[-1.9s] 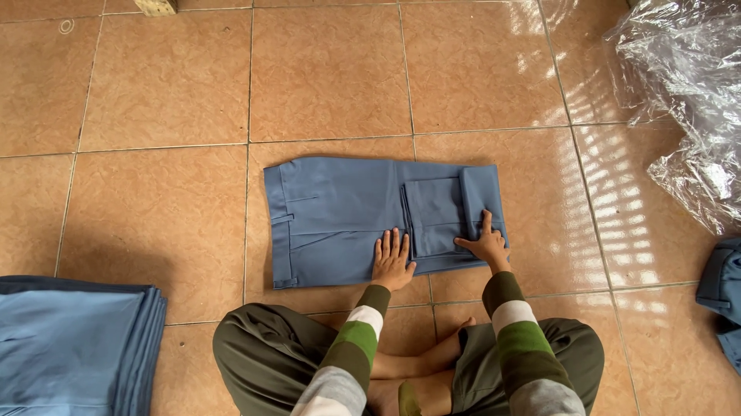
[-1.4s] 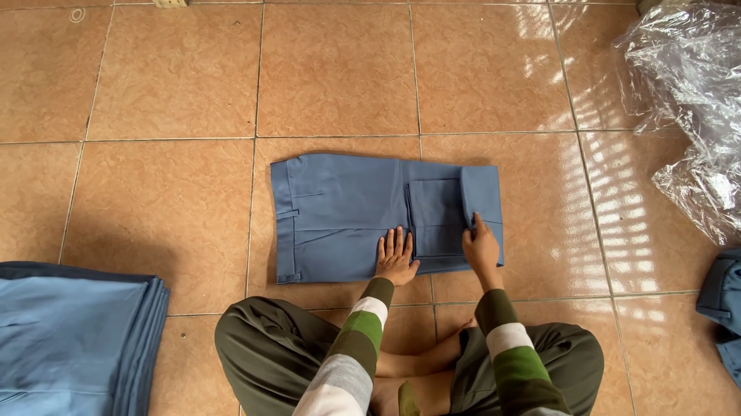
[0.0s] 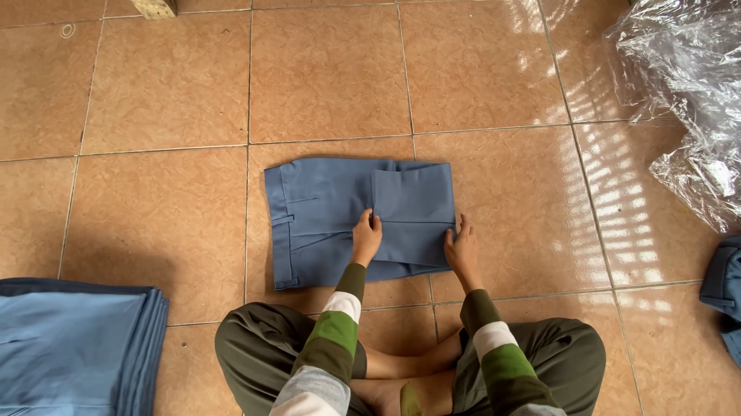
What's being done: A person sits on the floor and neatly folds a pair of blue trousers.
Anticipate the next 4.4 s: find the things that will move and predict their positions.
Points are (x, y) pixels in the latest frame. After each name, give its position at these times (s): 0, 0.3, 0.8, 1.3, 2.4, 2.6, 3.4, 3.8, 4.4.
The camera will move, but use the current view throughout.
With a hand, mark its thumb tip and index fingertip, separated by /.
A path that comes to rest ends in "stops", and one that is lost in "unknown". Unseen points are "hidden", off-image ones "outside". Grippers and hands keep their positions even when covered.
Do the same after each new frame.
blue trousers: (361, 220) (359, 221) (362, 222) (372, 226) (391, 224) (388, 222) (397, 226) (392, 225) (390, 222)
left hand: (377, 216)/(373, 211) (363, 225)/(356, 220) (358, 226)/(353, 221) (359, 227)/(355, 223) (343, 224)/(339, 219) (336, 225)/(332, 221) (348, 225)/(335, 207) (370, 235)/(352, 213) (370, 233)/(352, 212)
right hand: (448, 232)/(462, 215) (436, 233)/(451, 226) (442, 224)/(445, 226) (440, 233)/(449, 232) (455, 224)/(463, 221) (448, 223)/(459, 223) (440, 228)/(455, 218) (388, 234)/(397, 210) (447, 213)/(469, 208)

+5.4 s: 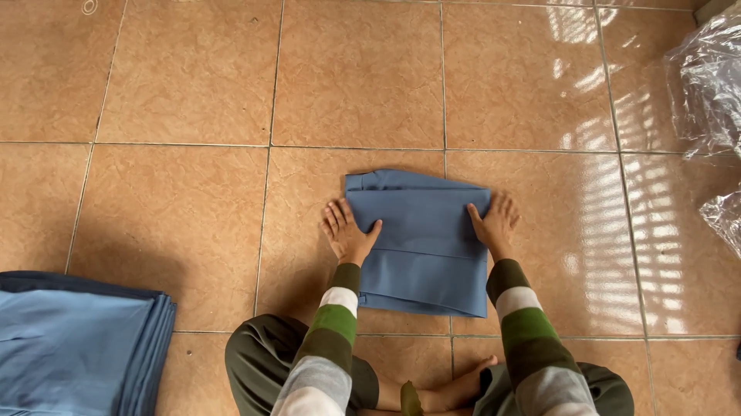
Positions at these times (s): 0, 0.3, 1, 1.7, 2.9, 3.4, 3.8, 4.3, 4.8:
blue trousers: (417, 242) (417, 230) (428, 229) (447, 234) (435, 227) (434, 228) (431, 232) (437, 230) (433, 223)
left hand: (379, 221)/(342, 198) (406, 248)/(392, 222) (371, 252)/(352, 248) (396, 235)/(380, 215) (414, 232)/(402, 204) (400, 205)/(373, 184) (422, 204)/(410, 177) (389, 198)/(364, 174) (408, 225)/(387, 196)
right hand: (468, 203)/(499, 190) (408, 245)/(410, 221) (486, 255)/(506, 250) (535, 256)/(533, 246) (423, 249)/(430, 224) (496, 224)/(520, 212) (430, 207)/(442, 184) (497, 206)/(526, 193) (473, 233)/(498, 213)

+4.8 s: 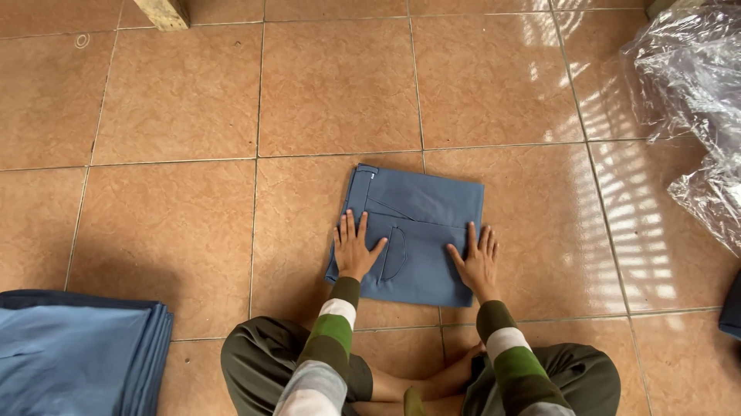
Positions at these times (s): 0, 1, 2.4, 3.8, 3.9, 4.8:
left hand: (385, 239)/(364, 212) (404, 276)/(379, 257) (349, 231)/(324, 210) (392, 211)/(356, 181) (373, 211)/(349, 195) (358, 213)/(347, 226)
right hand: (448, 243)/(471, 221) (459, 254)/(476, 248) (436, 246)/(470, 233) (440, 201)/(451, 184) (447, 206)/(460, 187) (435, 227)/(448, 235)

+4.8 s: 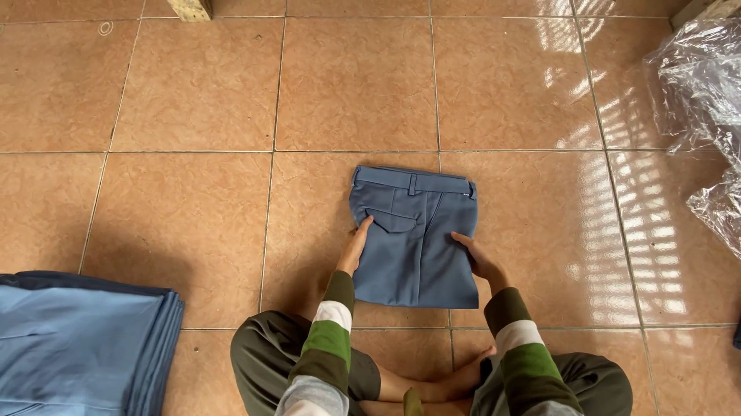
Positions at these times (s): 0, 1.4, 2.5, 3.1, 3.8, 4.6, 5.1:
blue trousers: (415, 238) (248, 252) (75, 402) (69, 398) (31, 411) outside outside
left hand: (375, 211)/(362, 223) (202, 231)/(211, 240) outside outside (103, 383)/(51, 398) (98, 392)/(58, 403) (92, 372)/(9, 398)
right hand: (449, 229)/(460, 238) (313, 202)/(336, 188) (145, 323)/(145, 281) (188, 308)/(180, 284) (141, 354)/(140, 323) (165, 336)/(164, 311) (109, 393)/(103, 351)

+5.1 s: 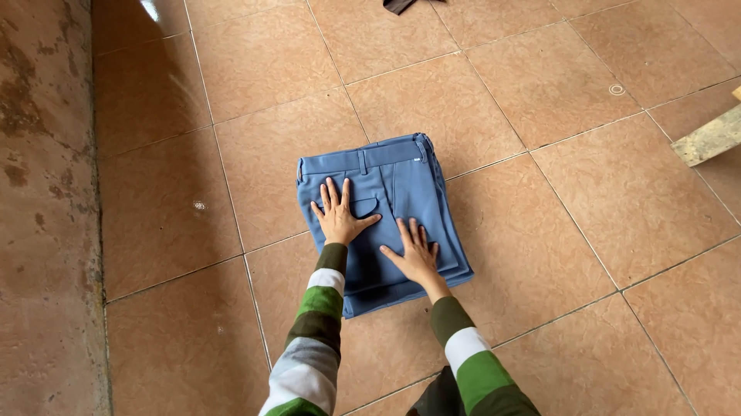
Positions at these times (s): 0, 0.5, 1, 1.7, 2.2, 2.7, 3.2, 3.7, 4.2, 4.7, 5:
left hand: (379, 218)/(346, 178) (364, 221)/(340, 193) (396, 246)/(373, 219) (356, 229)/(325, 213) (403, 233)/(379, 205) (387, 232)/(362, 209) (387, 233)/(358, 209) (385, 233)/(355, 209) (386, 229)/(357, 209) (520, 288)/(511, 258) (534, 316)/(532, 287)
right hand: (382, 244)/(399, 218) (419, 242)/(428, 227) (393, 248)/(397, 227) (437, 240)/(458, 223) (398, 249)/(405, 223) (411, 245)/(423, 231) (390, 241)/(399, 216) (394, 241)/(414, 220) (449, 260)/(469, 252) (555, 356)/(588, 355) (588, 390)/(636, 395)

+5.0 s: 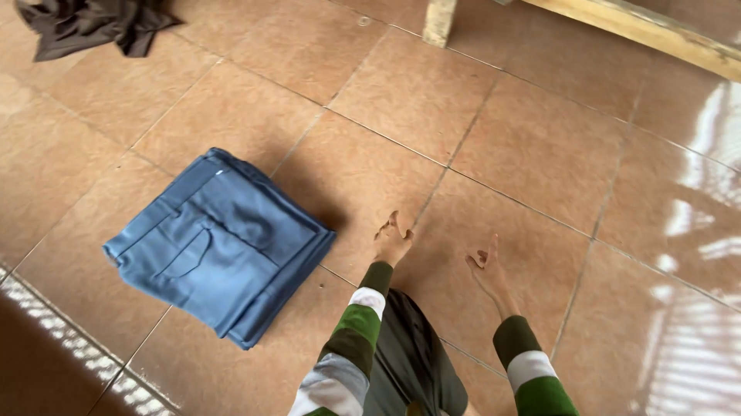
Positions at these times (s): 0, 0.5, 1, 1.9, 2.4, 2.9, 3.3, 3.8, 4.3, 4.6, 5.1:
blue trousers: hidden hidden outside outside outside outside outside outside (719, 356) (725, 358) (656, 312)
left hand: (408, 233)/(395, 213) (469, 248)/(457, 222) (542, 290)/(537, 256) (637, 361)/(642, 334) outside outside (635, 347)/(614, 329) (600, 240)/(584, 225) (477, 183)/(460, 174) (516, 232)/(514, 208) (451, 244)/(453, 222)
right hand: (467, 258)/(497, 237) (522, 280)/(548, 264) (578, 328)/(586, 326) outside outside outside (635, 369)/(627, 374) outside (584, 347)/(587, 363) (579, 340)/(583, 363) (578, 320)/(574, 329)

